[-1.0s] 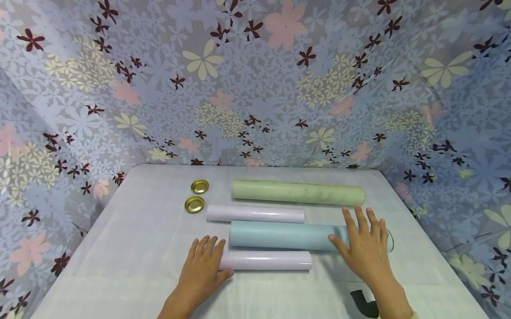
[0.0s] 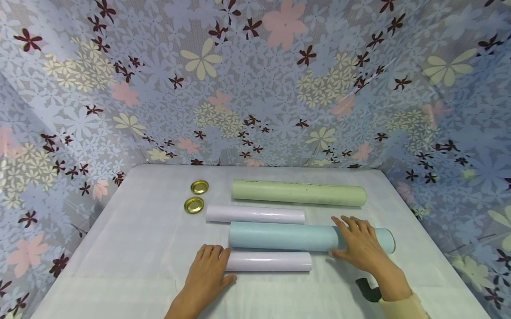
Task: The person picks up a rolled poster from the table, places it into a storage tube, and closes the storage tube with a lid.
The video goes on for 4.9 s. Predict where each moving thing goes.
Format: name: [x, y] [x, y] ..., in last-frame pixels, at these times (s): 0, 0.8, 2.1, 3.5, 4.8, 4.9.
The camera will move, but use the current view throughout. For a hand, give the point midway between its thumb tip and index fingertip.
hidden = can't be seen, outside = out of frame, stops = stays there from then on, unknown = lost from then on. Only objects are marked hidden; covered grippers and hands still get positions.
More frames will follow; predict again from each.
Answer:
rolled white poster: [252, 261] [255, 261] [257, 265] [250, 260] [233, 245] [232, 244]
light blue storage tube: [311, 237] [311, 238] [311, 238] [314, 238] [327, 221] [330, 220]
left hand: [239, 263] [241, 263] [243, 264] [233, 260] [219, 245] [218, 243]
right hand: [337, 234] [332, 237] [333, 238] [335, 237] [349, 222] [351, 222]

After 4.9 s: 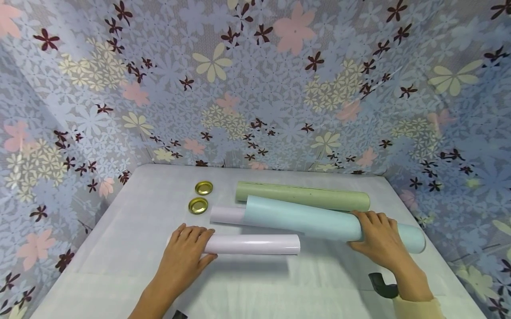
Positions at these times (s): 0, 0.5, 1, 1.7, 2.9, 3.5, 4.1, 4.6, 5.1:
rolled white poster: [236, 245] [230, 238] [222, 234] [208, 231] [197, 221] [195, 219] [200, 220] [206, 221] [215, 222]
light blue storage tube: [334, 224] [342, 222] [351, 223] [365, 225] [377, 230] [376, 232] [370, 231] [367, 232] [360, 232]
left hand: [222, 243] [217, 238] [209, 234] [193, 232] [183, 224] [182, 222] [187, 222] [193, 222] [201, 222]
right hand: [355, 227] [365, 227] [374, 226] [385, 228] [396, 233] [395, 235] [392, 235] [389, 235] [382, 234]

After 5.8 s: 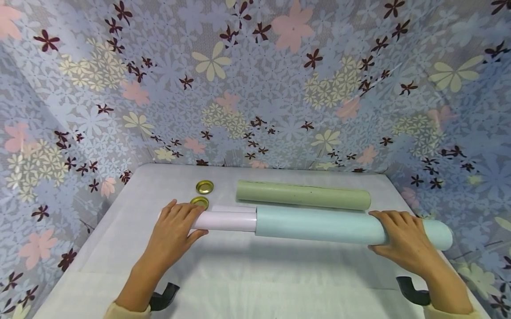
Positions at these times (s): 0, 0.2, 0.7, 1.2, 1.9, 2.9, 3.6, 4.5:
light blue storage tube: [352, 228] [349, 227] [342, 225] [335, 224] [329, 223] [332, 222] stops
left hand: [213, 220] [216, 220] [222, 220] [230, 220] [238, 219] [224, 219] [205, 219] [204, 217]
right hand: [375, 229] [373, 229] [366, 226] [359, 225] [353, 224] [356, 223] stops

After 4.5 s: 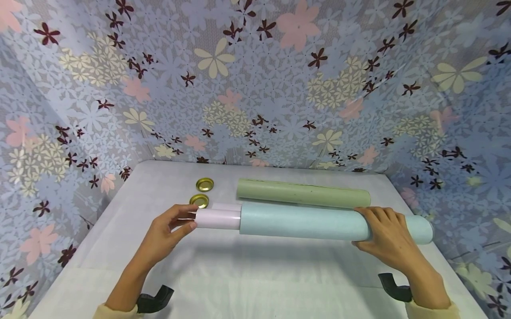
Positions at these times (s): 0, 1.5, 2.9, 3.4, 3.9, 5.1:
light blue storage tube: [335, 224] [327, 225] [335, 228] [343, 231] [349, 234] [350, 234]
left hand: [205, 215] [230, 220] [220, 218] [206, 215] [206, 206] unknown
right hand: [360, 226] [352, 226] [360, 229] [369, 234] [374, 237] [375, 237]

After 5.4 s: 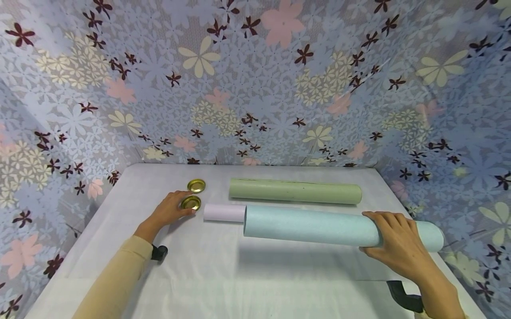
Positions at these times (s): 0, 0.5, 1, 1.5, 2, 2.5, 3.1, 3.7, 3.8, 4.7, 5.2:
round gold metal lid: [191, 204] [191, 203] [191, 203] [191, 204] [190, 204] [186, 202] [181, 199] [183, 207] [184, 209] [197, 221] [205, 224]
left hand: [202, 202] [203, 201] [203, 202] [202, 202] [202, 203] [198, 201] [193, 199] [196, 206] [197, 207] [210, 219] [217, 221]

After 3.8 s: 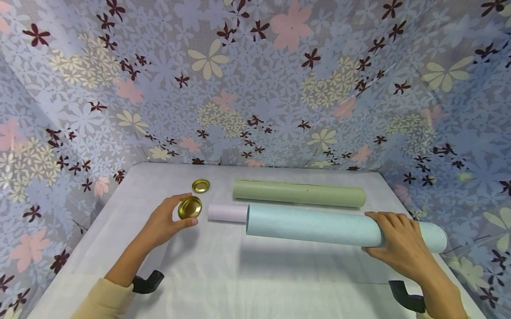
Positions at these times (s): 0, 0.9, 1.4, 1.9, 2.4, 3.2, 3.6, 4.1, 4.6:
round gold metal lid: [190, 208] [204, 220] [212, 223] [223, 222] [231, 222] [236, 223] stops
left hand: [202, 207] [216, 218] [223, 221] [233, 220] [240, 220] [245, 222] [245, 221] [246, 221] [248, 225]

